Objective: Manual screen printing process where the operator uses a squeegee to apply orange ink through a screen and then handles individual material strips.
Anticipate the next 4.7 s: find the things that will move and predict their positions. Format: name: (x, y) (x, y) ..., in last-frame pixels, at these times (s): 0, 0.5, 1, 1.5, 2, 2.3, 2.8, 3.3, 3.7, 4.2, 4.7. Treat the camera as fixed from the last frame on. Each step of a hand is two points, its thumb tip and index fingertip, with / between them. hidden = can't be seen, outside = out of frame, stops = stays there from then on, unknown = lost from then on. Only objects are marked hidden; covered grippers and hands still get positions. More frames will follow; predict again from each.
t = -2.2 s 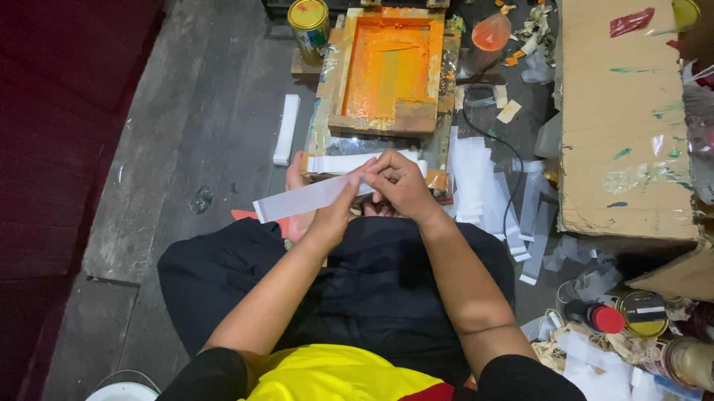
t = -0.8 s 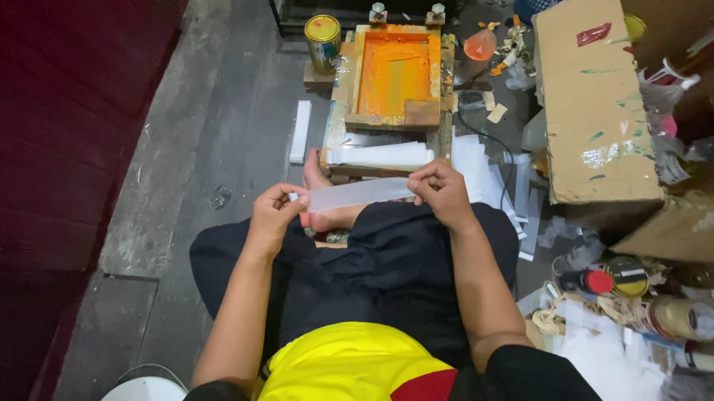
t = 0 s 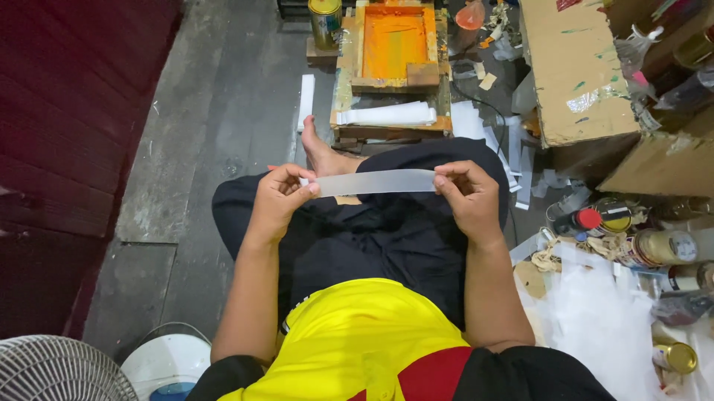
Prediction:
translucent white strip: (371, 182) (370, 178) (368, 181) (371, 179) (376, 173) (376, 171) (376, 173) (372, 174) (369, 163) (370, 167) (371, 172)
left hand: (320, 188)/(312, 177) (312, 188)/(303, 177) (307, 185)/(296, 174) (311, 183)/(300, 173) (312, 180)/(306, 173) (313, 180)/(307, 175) (312, 184)/(311, 177) (301, 191)/(303, 172) stops
right hand: (434, 178)/(436, 169) (440, 176)/(441, 167) (443, 177)/(445, 168) (443, 173)/(445, 164) (442, 170)/(443, 169) (435, 170)/(436, 173) (446, 186)/(445, 186) (431, 181)/(440, 176) (425, 182)/(432, 177) (430, 178)/(437, 175) (431, 186)/(438, 181)

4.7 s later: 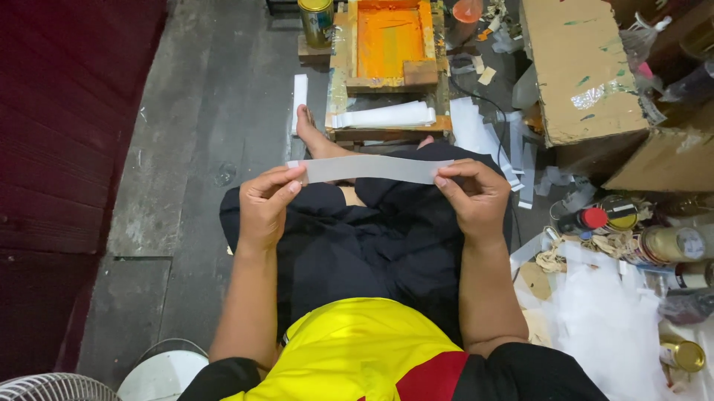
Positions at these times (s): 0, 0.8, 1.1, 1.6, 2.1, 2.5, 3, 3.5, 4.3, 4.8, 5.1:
translucent white strip: (370, 166) (370, 184) (382, 180) (395, 162) (416, 122) (391, 95) (359, 87) (343, 96) (346, 89) (369, 86) (384, 82)
left hand: (300, 186)/(297, 169) (304, 193)/(295, 177) (306, 191)/(296, 176) (336, 170)/(326, 155) (361, 134)/(351, 120) (339, 93)/(333, 81) (316, 83)/(296, 75) (328, 93)/(330, 84) (301, 72)/(316, 81) (334, 102)/(331, 99) (371, 128)/(376, 123)
right hand: (433, 179)/(441, 174) (447, 187)/(457, 174) (458, 190)/(477, 144) (420, 164)/(407, 136) (367, 123)/(362, 109) (424, 93)/(420, 87) (411, 86)/(410, 80) (396, 96)/(395, 90) (400, 89)/(400, 89) (410, 63)/(413, 60) (393, 39)/(391, 36)

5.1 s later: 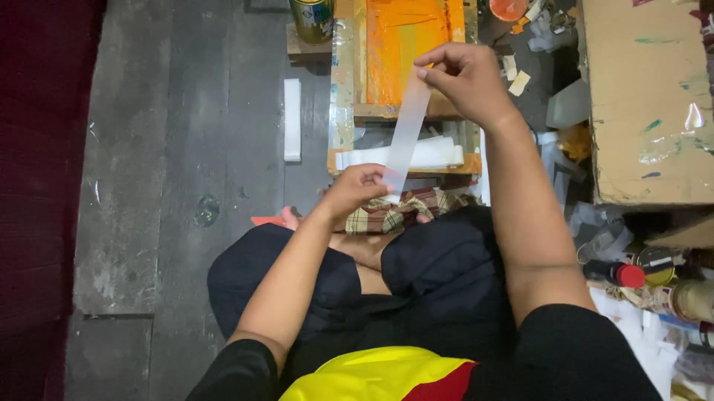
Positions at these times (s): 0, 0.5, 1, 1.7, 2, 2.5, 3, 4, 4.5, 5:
translucent white strip: (407, 131) (388, 145) (390, 142) (397, 105) (401, 87) (397, 83) (403, 82) hidden hidden hidden
wooden screen frame with orange ink: (409, 48) (409, 48) (405, 33) outside outside outside outside (403, 29) (397, 32) (397, 32)
wooden squeegee: (444, 104) (444, 104) (436, 83) (476, 3) (475, 1) outside (472, 1) (434, 79) (433, 81) (427, 71)
left hand: (388, 191)/(394, 178) (384, 182)/(392, 166) (385, 188)/(387, 174) (388, 148)/(391, 133) (397, 113)/(393, 101) (409, 128)/(399, 116) (415, 135)/(408, 114) (362, 132)/(356, 106) (352, 132)/(346, 110) (345, 125)/(342, 111)
right hand: (423, 72)/(420, 67) (412, 121)/(402, 74) (410, 109)/(402, 78) (424, 45)/(438, 12) (424, 46)/(438, 15) (425, 41)/(439, 16) (425, 47)/(436, 19) (407, 116)/(400, 72) (412, 116)/(409, 74) (419, 85)/(416, 74)

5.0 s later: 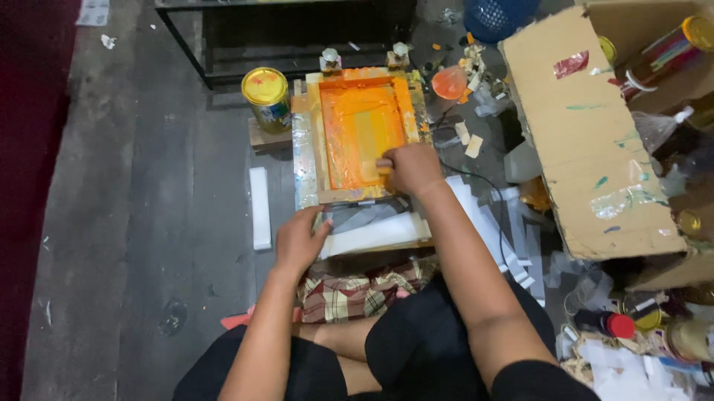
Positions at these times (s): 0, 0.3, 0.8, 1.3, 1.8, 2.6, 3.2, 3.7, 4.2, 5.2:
wooden squeegee: (399, 163) (382, 153) (384, 165) (377, 147) (379, 167) (378, 158) (378, 169) (378, 159) (383, 175) (381, 167)
right hand: (393, 173)/(388, 162) (376, 161)/(365, 143) (384, 175)/(370, 160) (379, 156)/(366, 144) (381, 177)/(368, 162) (377, 169)/(365, 146) (381, 177)/(372, 171) (375, 171)/(363, 149) (385, 179)/(378, 179) (377, 181)/(369, 163)

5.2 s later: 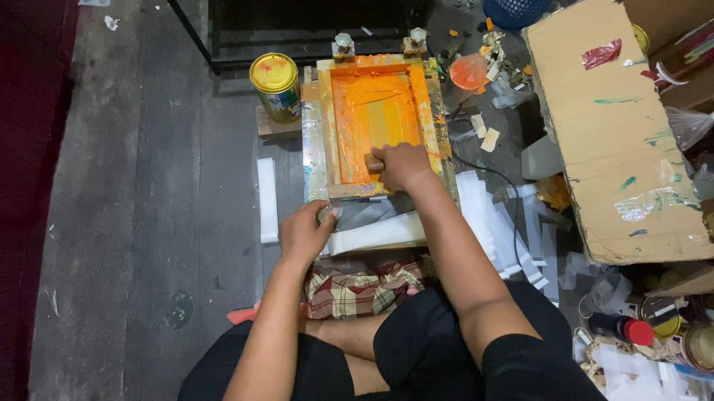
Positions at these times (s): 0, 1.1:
wooden squeegee: (389, 160) (390, 133)
right hand: (385, 175)/(377, 157) (384, 147)/(369, 121)

